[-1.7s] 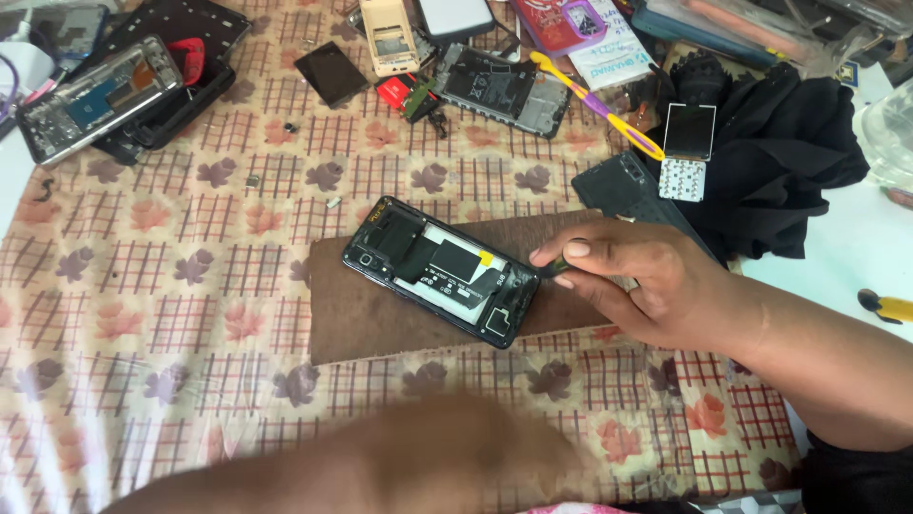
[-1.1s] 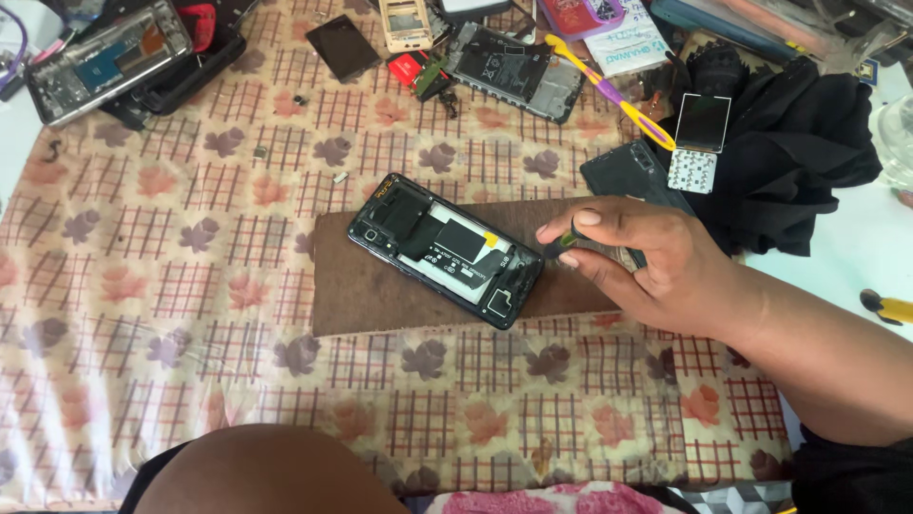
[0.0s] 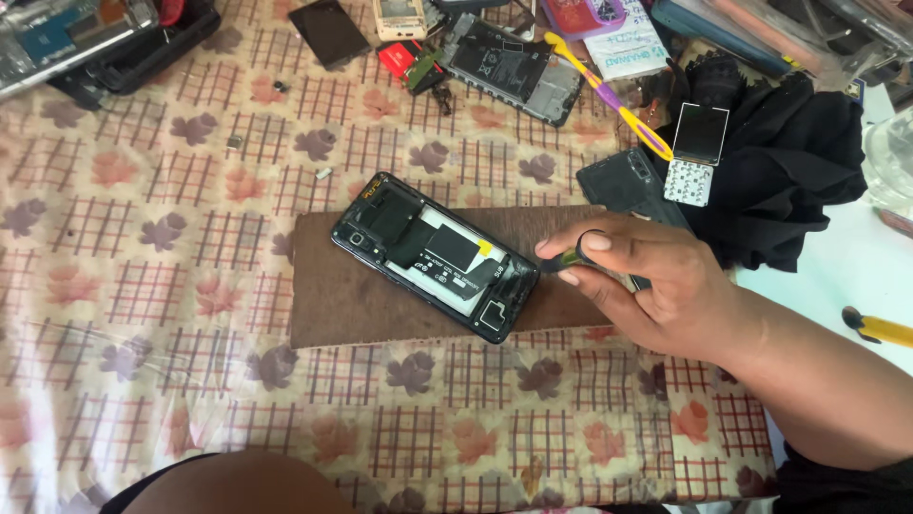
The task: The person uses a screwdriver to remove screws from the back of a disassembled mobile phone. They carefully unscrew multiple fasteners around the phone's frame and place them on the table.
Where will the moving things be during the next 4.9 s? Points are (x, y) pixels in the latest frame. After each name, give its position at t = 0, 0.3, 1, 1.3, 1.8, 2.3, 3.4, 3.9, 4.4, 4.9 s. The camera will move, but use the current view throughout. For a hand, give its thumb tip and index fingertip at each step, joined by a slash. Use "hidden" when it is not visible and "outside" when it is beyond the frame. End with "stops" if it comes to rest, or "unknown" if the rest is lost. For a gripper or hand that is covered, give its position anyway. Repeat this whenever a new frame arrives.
black and green screwdriver: (565, 258) (587, 294) (572, 273) (596, 267) (611, 272) (605, 279) (589, 277) (606, 274) (602, 273) (605, 262)
opened black smartphone with white battery: (435, 257) (435, 257) (435, 257) (472, 285) stops
left hand: (557, 452)/(539, 383) (559, 449)/(543, 378) (540, 324)/(521, 227) (510, 366)/(511, 261) (506, 353)/(497, 244) stops
right hand: (571, 279)/(579, 231) (597, 310)/(604, 269) (582, 300)/(595, 246) (598, 292)/(610, 239) (597, 293)/(627, 236) (590, 301)/(623, 258) (587, 297)/(603, 256) (597, 293)/(629, 250) (606, 289)/(628, 253) (611, 279)/(629, 228)

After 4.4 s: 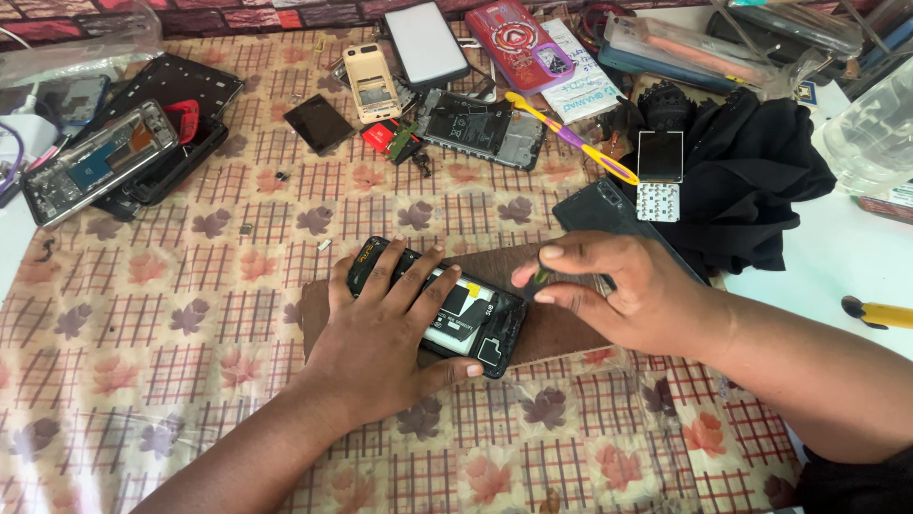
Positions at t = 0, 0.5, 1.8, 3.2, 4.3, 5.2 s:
black and green screwdriver: (539, 278) (538, 267) (544, 266) (542, 276) (545, 294) (526, 299)
right hand: (551, 295)/(553, 254) (553, 284)/(548, 230) (565, 279)/(563, 231) (561, 298)/(568, 235) (529, 321)/(546, 247) (556, 335)/(544, 283)

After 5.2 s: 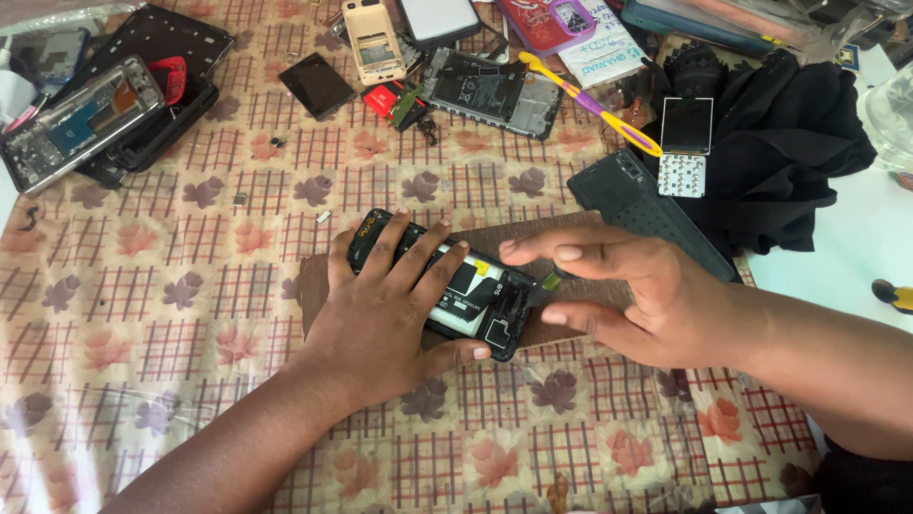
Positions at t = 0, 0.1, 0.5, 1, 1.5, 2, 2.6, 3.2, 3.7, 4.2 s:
black and green screwdriver: (546, 286) (549, 281) (549, 278) (560, 272) (555, 283) (551, 279) (542, 278) (542, 288) (538, 285) (546, 272)
right hand: (574, 323)/(573, 273) (549, 311)/(554, 243) (554, 308)/(557, 236) (539, 307)/(576, 218) (537, 318)/(553, 242) (546, 310)/(561, 243) (549, 305)/(542, 241) (546, 312)/(530, 245) (553, 313)/(535, 248) (556, 299)/(551, 231)

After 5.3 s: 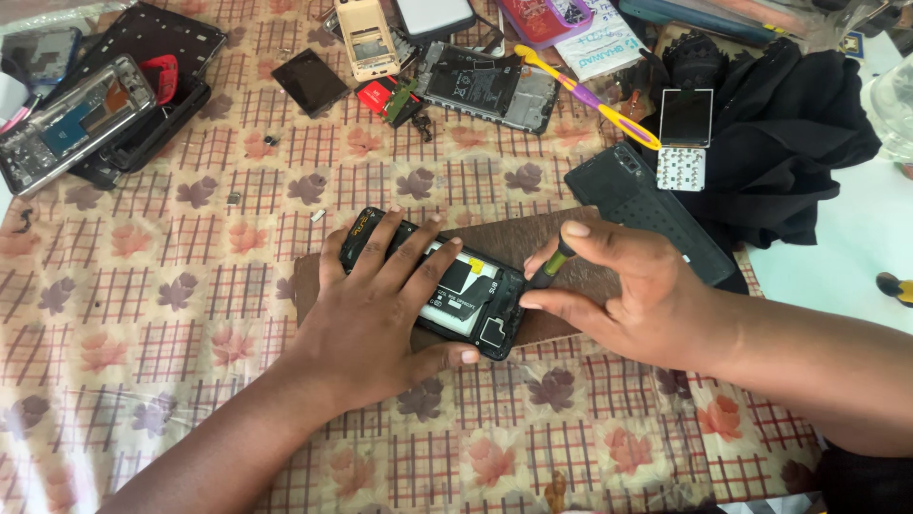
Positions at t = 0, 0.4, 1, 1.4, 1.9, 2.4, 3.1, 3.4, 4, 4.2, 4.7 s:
black and green screwdriver: (549, 267) (561, 247) (558, 259) (549, 282) (544, 291) (540, 293) (522, 298) (516, 299) (505, 316) (474, 330) (495, 311)
left hand: (470, 362)/(454, 237) (439, 346)/(424, 221) (441, 349)/(408, 233) (450, 348)/(412, 231) stops
right hand: (537, 310)/(562, 223) (566, 276)/(600, 187) (569, 282)/(599, 210) (562, 305)/(580, 235) (558, 313)/(578, 252) (554, 313)/(570, 253) (546, 317)/(544, 271) (539, 314)/(533, 272) (526, 343)/(513, 311) (531, 349)/(481, 338) (525, 327)/(500, 304)

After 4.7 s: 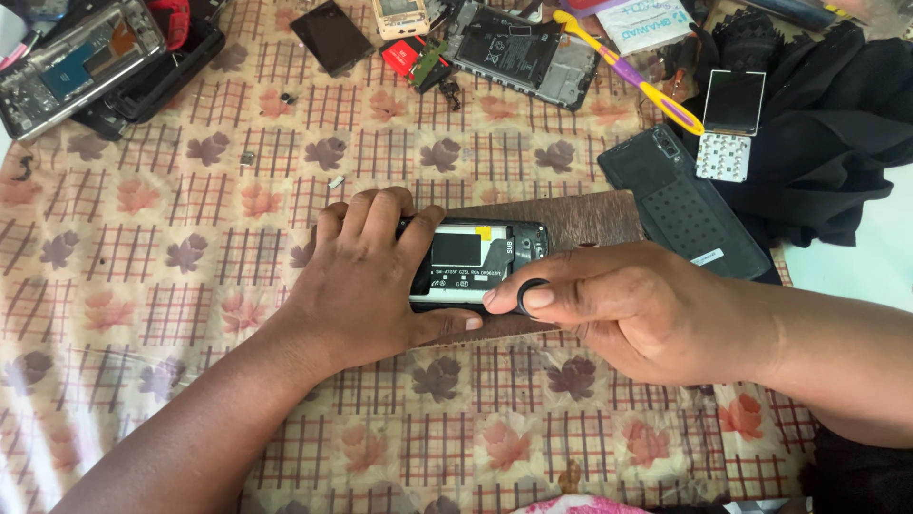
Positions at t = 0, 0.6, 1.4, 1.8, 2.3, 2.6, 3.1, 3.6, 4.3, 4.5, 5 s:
black and green screwdriver: (529, 297) (537, 294) (547, 280) (542, 283) (537, 288) (540, 288) (545, 271) (547, 280) stops
left hand: (468, 334)/(434, 209) (472, 333)/(437, 206) (459, 328)/(440, 211) (462, 323)/(439, 209) (462, 323)/(441, 209) (460, 322)/(440, 211) (453, 329)/(441, 205) (453, 326)/(440, 199) (454, 324)/(451, 202) stops
right hand: (556, 315)/(542, 290) (549, 314)/(550, 283) (571, 296)/(566, 243) (547, 306)/(556, 244) (553, 298)/(532, 258) (531, 322)/(518, 275) (556, 304)/(533, 224) (551, 316)/(545, 244) (562, 307)/(536, 252) (560, 304)/(540, 259) (556, 303)/(548, 245)

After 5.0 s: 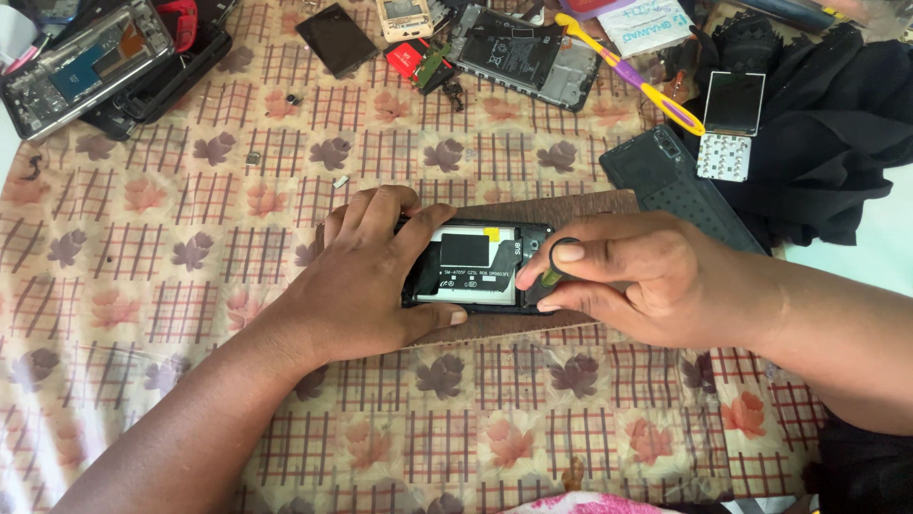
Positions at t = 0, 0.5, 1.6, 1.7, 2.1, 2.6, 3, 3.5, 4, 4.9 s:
black and green screwdriver: (549, 278) (549, 287) (547, 277) (548, 275) (554, 249) (565, 223) (644, 282) (656, 309) (657, 334) (666, 333)
right hand: (558, 301)/(550, 242) (545, 321)/(558, 270) (556, 304)/(548, 243) (554, 303)/(547, 240) (548, 290)/(558, 189) (556, 260)/(594, 162) (624, 306)/(642, 271) (638, 332)/(636, 304) (641, 353)/(635, 331) (640, 351)/(651, 327)

